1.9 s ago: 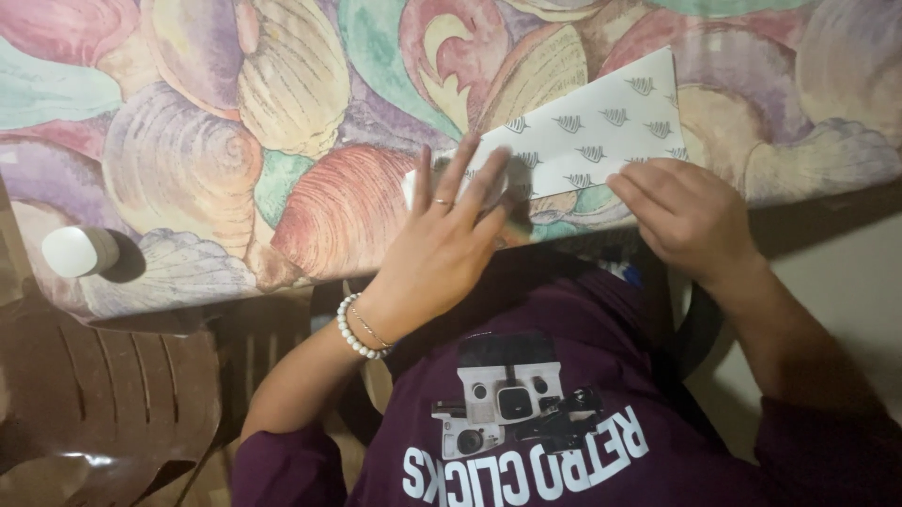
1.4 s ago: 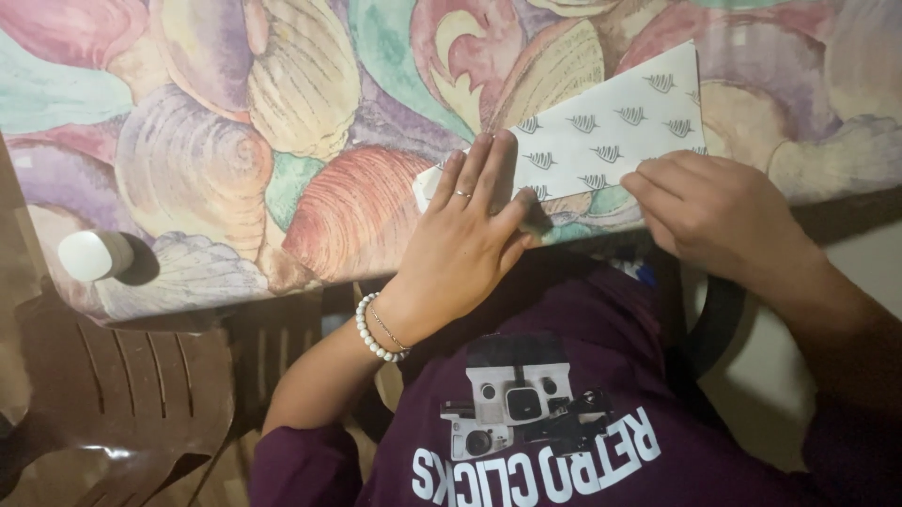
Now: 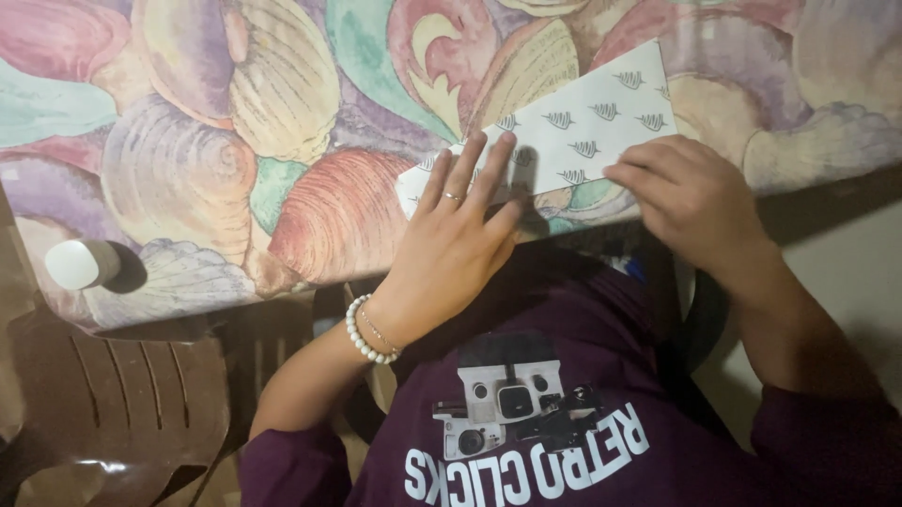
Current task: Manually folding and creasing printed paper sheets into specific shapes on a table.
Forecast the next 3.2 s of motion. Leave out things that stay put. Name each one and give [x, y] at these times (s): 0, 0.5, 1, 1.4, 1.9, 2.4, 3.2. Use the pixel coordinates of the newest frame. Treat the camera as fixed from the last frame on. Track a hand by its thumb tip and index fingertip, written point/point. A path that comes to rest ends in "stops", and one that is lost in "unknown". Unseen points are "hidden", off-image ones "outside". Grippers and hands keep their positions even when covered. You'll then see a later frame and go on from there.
folded white paper with black logo pattern: [567, 137] [570, 135] [559, 112] [558, 135] [553, 135] [556, 136] [569, 129]
left hand: [518, 229]/[506, 215] [474, 207]/[498, 192] [476, 212]/[504, 161] [461, 211]/[445, 165] [463, 253]/[470, 193] [456, 216]/[465, 217] [462, 211]/[475, 162]
right hand: [638, 174]/[610, 170] [654, 165]/[625, 166] [514, 162]/[497, 119] [610, 73]/[660, 134] [599, 122]/[604, 117] [576, 187]/[575, 171] [631, 68]/[639, 38]

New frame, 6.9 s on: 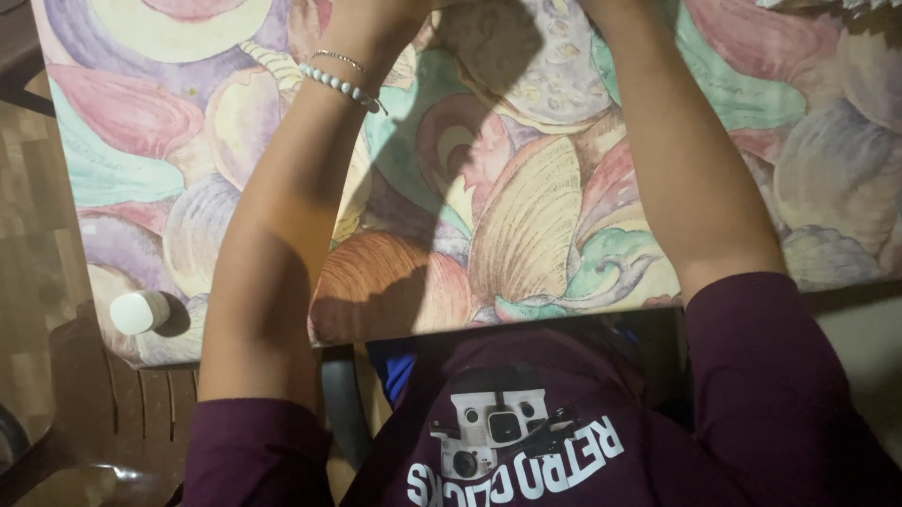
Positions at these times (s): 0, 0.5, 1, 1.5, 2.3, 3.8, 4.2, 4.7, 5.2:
white printed paper sheets with dark graphic and text: hidden hidden [534, 40] [500, 249] [537, 257] [510, 218] [485, 220] [489, 232] [508, 219]

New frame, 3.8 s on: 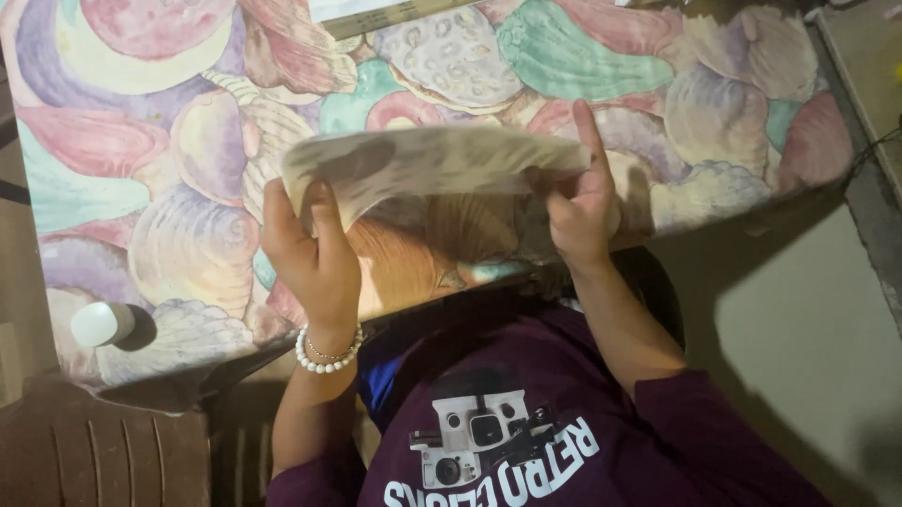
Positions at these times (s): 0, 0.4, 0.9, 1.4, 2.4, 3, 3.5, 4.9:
white printed paper sheets with dark graphic and text: [430, 162] [409, 166] [413, 174] [432, 172] [434, 151] [443, 150] [437, 146] [414, 163]
left hand: [310, 193]/[319, 183] [321, 191]/[321, 181] [311, 189]/[316, 198] [325, 190]/[327, 177] [323, 187]/[332, 180] [329, 183]/[340, 186] [316, 190]/[331, 174] [316, 185]/[323, 180]
right hand: [528, 172]/[601, 102] [530, 175]/[587, 103] [544, 177]/[592, 102] [545, 174]/[581, 106] [542, 167]/[600, 93] [534, 156]/[599, 92] [528, 155]/[601, 91] [471, 121]/[468, 111]

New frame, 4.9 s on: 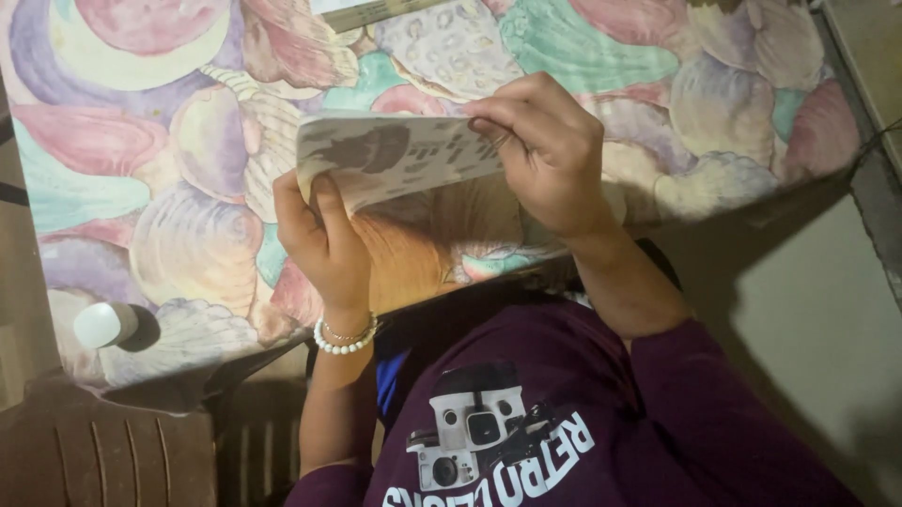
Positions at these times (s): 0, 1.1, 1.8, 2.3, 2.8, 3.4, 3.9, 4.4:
white printed paper sheets with dark graphic and text: [416, 156] [391, 156] [399, 155] [411, 150] [423, 162] [431, 157] stops
left hand: [315, 181]/[323, 175] [298, 168]/[318, 196] [297, 177]/[305, 169] [306, 175]/[323, 177] [287, 189]/[303, 184] [292, 186]/[316, 179] [292, 178]/[316, 193] [304, 172]/[308, 171]
right hand: [473, 113]/[470, 102] [505, 149]/[512, 99] [511, 164]/[531, 115] [517, 162]/[564, 88] [529, 164]/[551, 86] [517, 156]/[584, 74] [544, 144]/[605, 75] [548, 147]/[582, 92]

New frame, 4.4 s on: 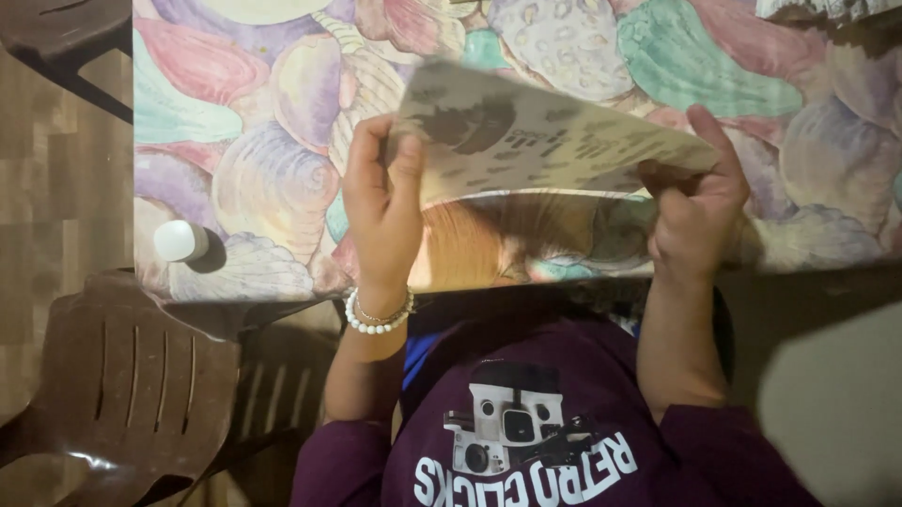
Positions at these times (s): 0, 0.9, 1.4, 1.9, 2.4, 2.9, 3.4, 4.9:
white printed paper sheets with dark graphic and text: [528, 141] [536, 141] [517, 145] [515, 148] [516, 147] [516, 146] [517, 147] [529, 202]
left hand: [413, 137]/[414, 137] [423, 155]/[437, 150] [420, 160]/[434, 148] [424, 162]/[435, 152] [426, 160]/[436, 151] [426, 159]/[435, 151] [426, 168]/[436, 161] [426, 120]/[438, 121]
right hand: [644, 162]/[699, 112] [671, 133]/[730, 82] [540, 90]/[556, 81] [543, 90]/[555, 89] [542, 95]/[556, 103] [539, 92]/[557, 89] [547, 84]/[564, 97] [493, 112]/[496, 113]

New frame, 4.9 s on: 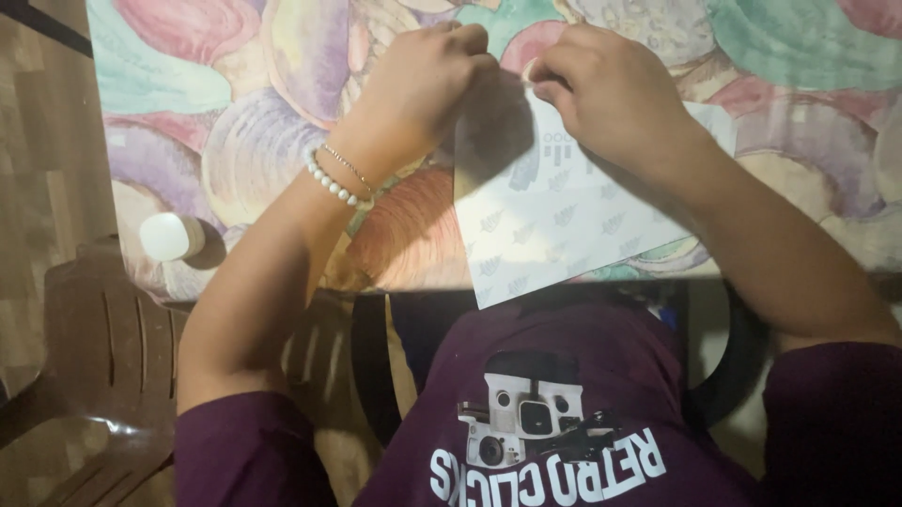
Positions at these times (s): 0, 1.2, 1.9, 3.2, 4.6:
white printed paper sheets with dark graphic and text: [571, 194] [567, 185] [562, 182] [597, 191] [592, 196]
left hand: [451, 89]/[468, 92] [479, 106]/[476, 108] [436, 114]/[438, 104] [506, 145]/[543, 96] [512, 172]/[578, 103]
right hand: [536, 83]/[539, 85] [614, 109]/[550, 88] [599, 108]/[542, 90] [726, 138]/[667, 102] [706, 134]/[604, 99]

